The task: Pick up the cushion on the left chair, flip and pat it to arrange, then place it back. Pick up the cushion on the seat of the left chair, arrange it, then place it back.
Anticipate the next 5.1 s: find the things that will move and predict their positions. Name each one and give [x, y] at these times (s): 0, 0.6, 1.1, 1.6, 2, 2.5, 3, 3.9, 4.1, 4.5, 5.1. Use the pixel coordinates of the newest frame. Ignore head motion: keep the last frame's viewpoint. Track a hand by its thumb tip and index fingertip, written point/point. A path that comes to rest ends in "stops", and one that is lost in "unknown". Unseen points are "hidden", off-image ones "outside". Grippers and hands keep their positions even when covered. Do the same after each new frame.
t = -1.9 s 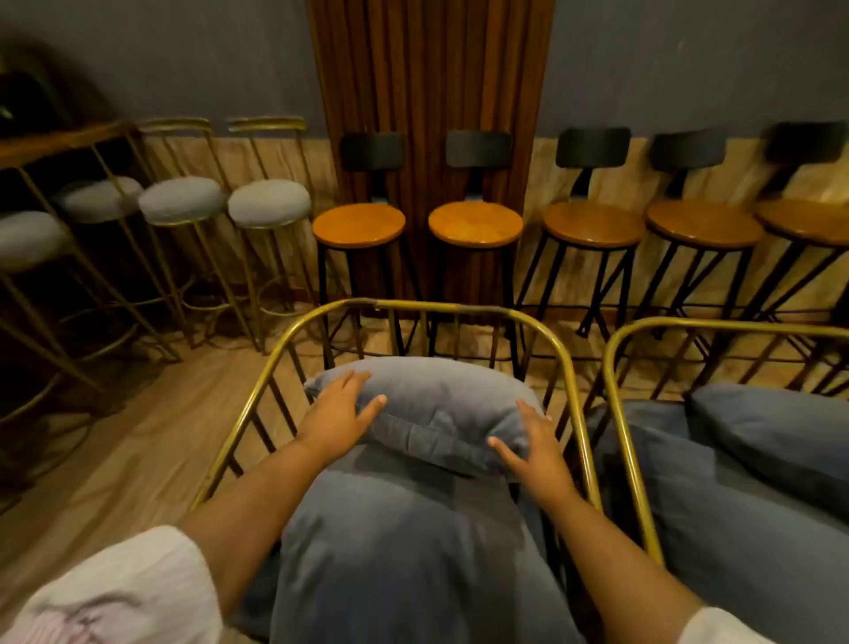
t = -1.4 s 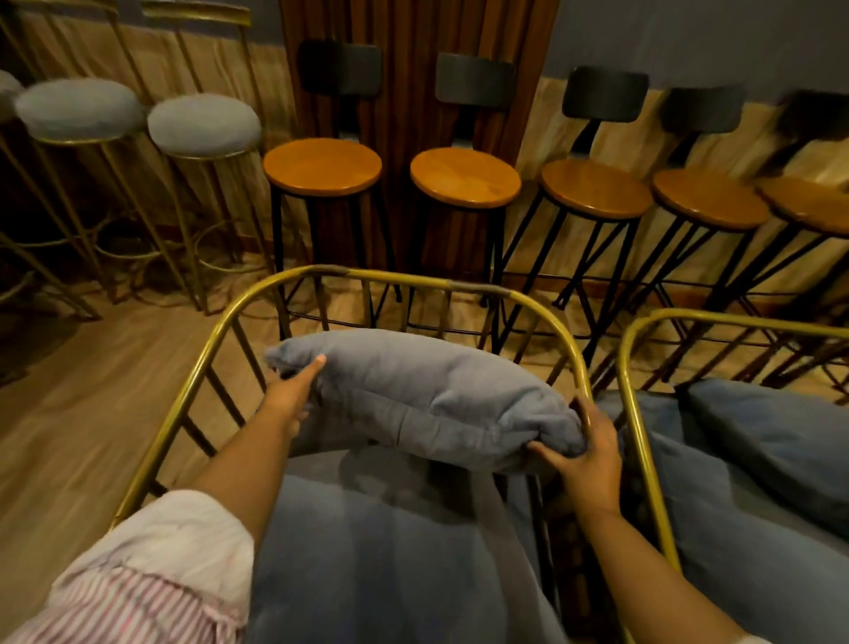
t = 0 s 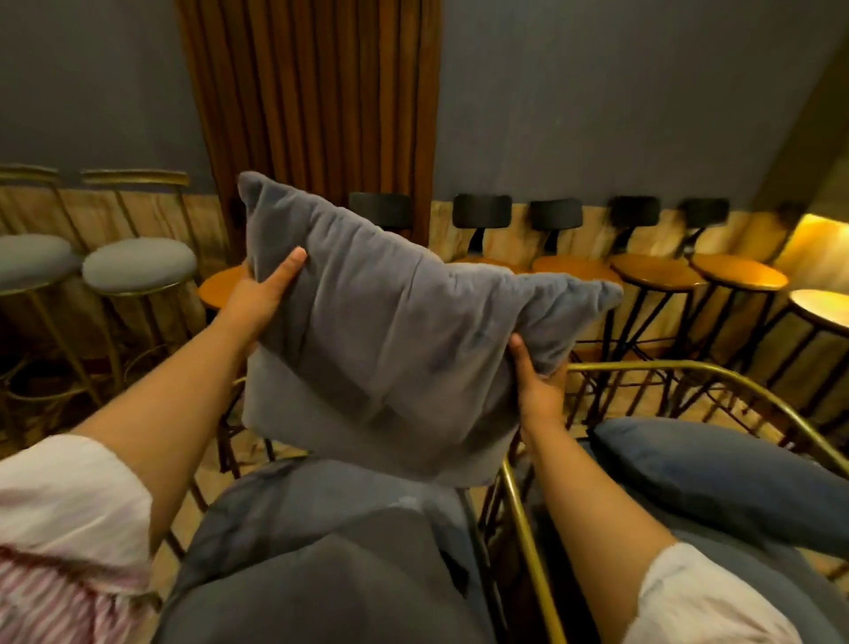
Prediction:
grey velvet cushion: [398, 345] [706, 436] [749, 481] [711, 496] [714, 486] [637, 560] stops
grey velvet cushion: [325, 591] [325, 591] [325, 591] [325, 591] [325, 591] [325, 591] outside outside outside outside outside
left hand: [300, 243]/[261, 244] [693, 335]/[601, 282] [750, 370]/[666, 339] [731, 426]/[667, 376] [707, 429]/[667, 391] [452, 517]/[422, 496] outside [229, 603]/[184, 601] [239, 616]/[197, 616] [238, 630]/[195, 634] [327, 580]/[302, 576]
right hand: [508, 334]/[547, 330] outside outside [822, 440]/outside [822, 434]/[848, 420] [552, 490]/[552, 467] [415, 579]/[432, 553] [414, 577]/[445, 564] [421, 595]/[450, 581] [422, 587]/[448, 573] [446, 541]/[457, 530]

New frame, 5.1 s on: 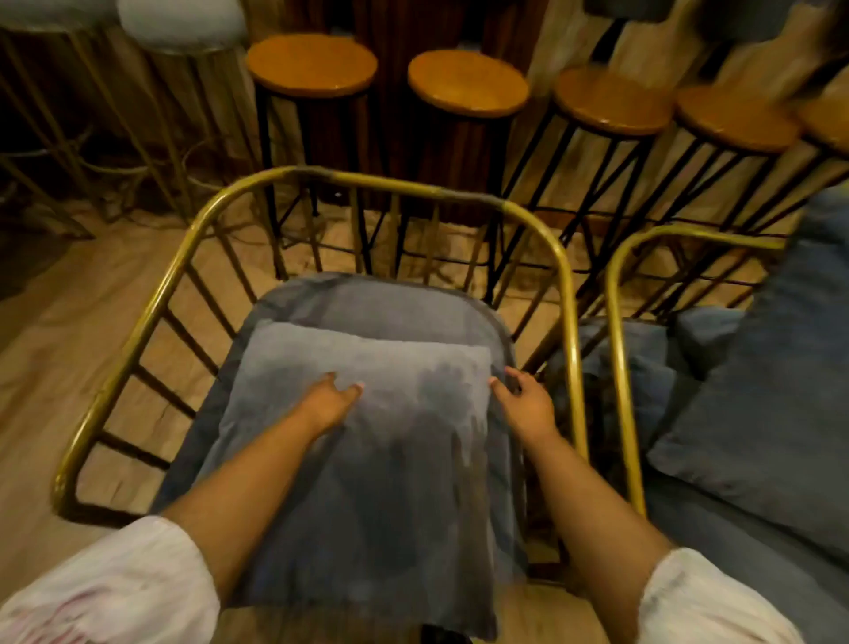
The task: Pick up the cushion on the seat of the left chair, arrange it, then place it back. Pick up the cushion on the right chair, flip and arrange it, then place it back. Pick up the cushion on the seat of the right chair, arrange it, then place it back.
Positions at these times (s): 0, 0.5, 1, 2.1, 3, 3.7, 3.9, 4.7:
grey velvet cushion: [785, 398] [785, 398] outside outside [397, 156] [384, 223] [391, 217] [564, 241]
left hand: [358, 385]/[334, 376] [775, 332]/[718, 305] outside/[808, 283] [713, 165]/[557, 180] [322, 144]/[294, 149] [316, 209]/[281, 223] [316, 217]/[286, 244] [799, 333]/[757, 328]
right hand: [489, 381]/[503, 374] outside outside outside [471, 195]/[520, 180] [452, 247]/[484, 247] [456, 261]/[476, 259] outside

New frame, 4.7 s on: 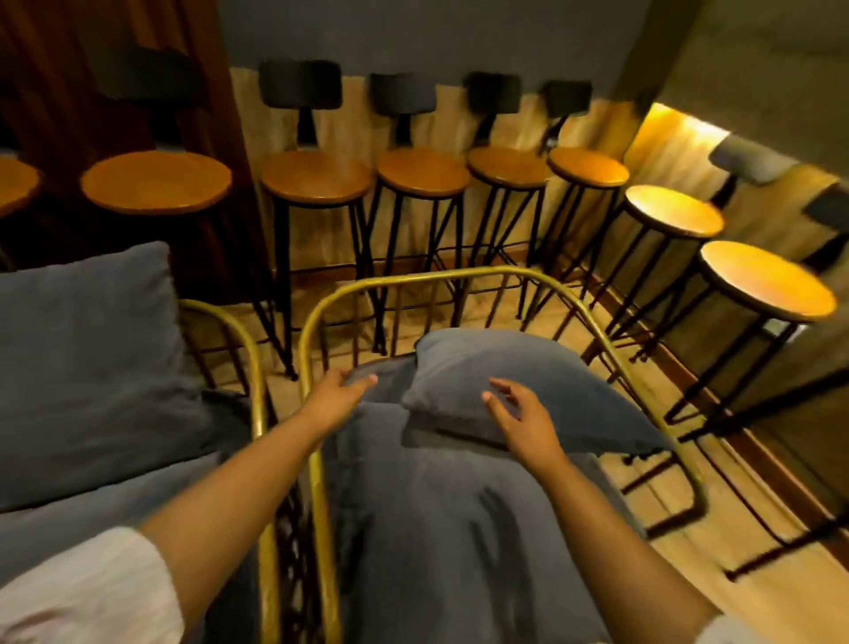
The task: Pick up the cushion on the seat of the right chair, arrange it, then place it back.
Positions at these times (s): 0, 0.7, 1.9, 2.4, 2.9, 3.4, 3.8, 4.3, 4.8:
grey velvet cushion: [531, 385] [514, 379] [519, 320] [524, 289] [467, 284] [355, 307] outside outside outside
left hand: [376, 376]/[362, 376] [466, 332]/[439, 339] [451, 290]/[424, 290] [462, 225]/[436, 244] [350, 150]/[313, 179] outside unknown
right hand: [484, 395]/[488, 383] [592, 354]/[601, 358] [590, 325]/[609, 313] [612, 263]/[627, 270] [604, 212]/[628, 216] [535, 113]/[558, 127] [106, 143]/[237, 149] outside/[105, 293] [8, 479]/[68, 387]

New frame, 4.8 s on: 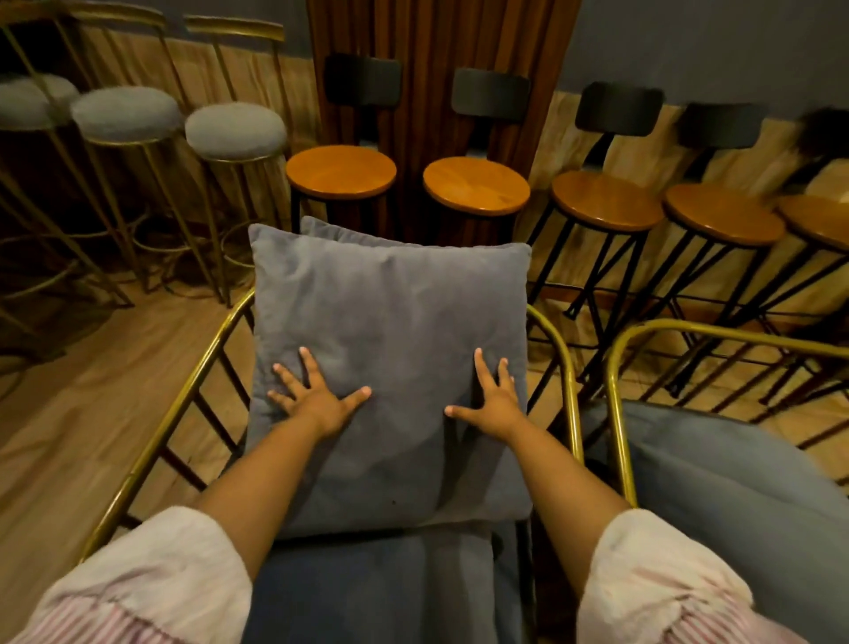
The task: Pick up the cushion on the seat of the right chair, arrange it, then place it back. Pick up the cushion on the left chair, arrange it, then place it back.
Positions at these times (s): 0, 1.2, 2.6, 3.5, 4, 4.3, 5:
grey velvet cushion: [391, 378] [414, 383] [414, 383] [414, 383] [414, 383] [400, 376] [462, 374]
grey velvet cushion: [749, 511] [749, 633] [691, 613] [651, 584] stops
left hand: [370, 386]/[298, 349] [748, 516]/[688, 487] [764, 564]/[678, 512] [773, 562]/[692, 518] [376, 378]/[326, 364] [317, 344]/[281, 350] [366, 315]/[299, 324]
right hand: [445, 407]/[480, 349] outside outside [808, 542]/[776, 521] [499, 367]/[511, 344] [478, 361]/[515, 336] [574, 359]/[569, 338]

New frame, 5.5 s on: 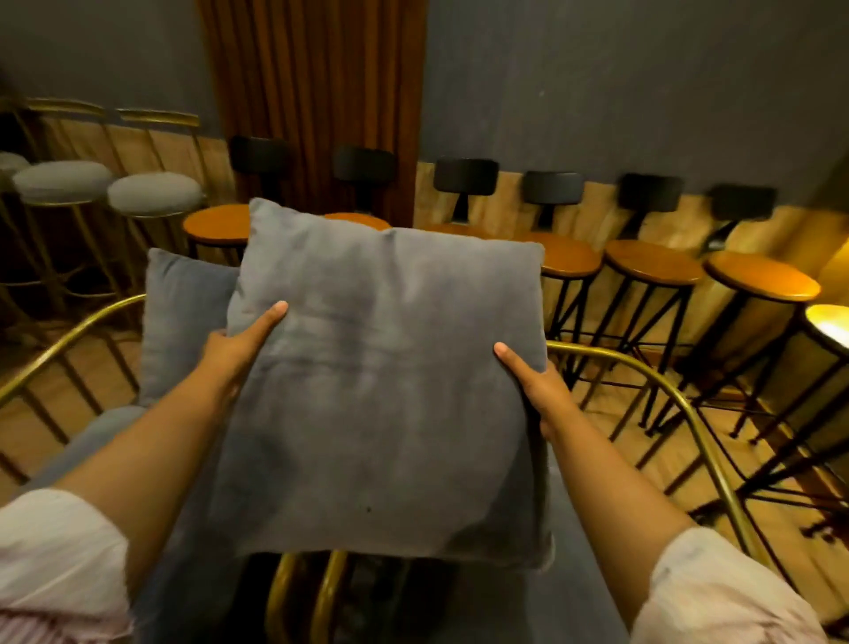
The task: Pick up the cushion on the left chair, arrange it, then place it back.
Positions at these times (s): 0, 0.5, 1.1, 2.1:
grey velvet cushion: [391, 388] [537, 360] [543, 334] [535, 366]
left hand: [285, 303]/[259, 314] [471, 303]/[439, 311] [482, 328]/[455, 321] [491, 350]/[465, 367]
right hand: [498, 347]/[507, 343] [639, 357]/[643, 356] [615, 344]/[630, 351] [598, 401]/[615, 402]

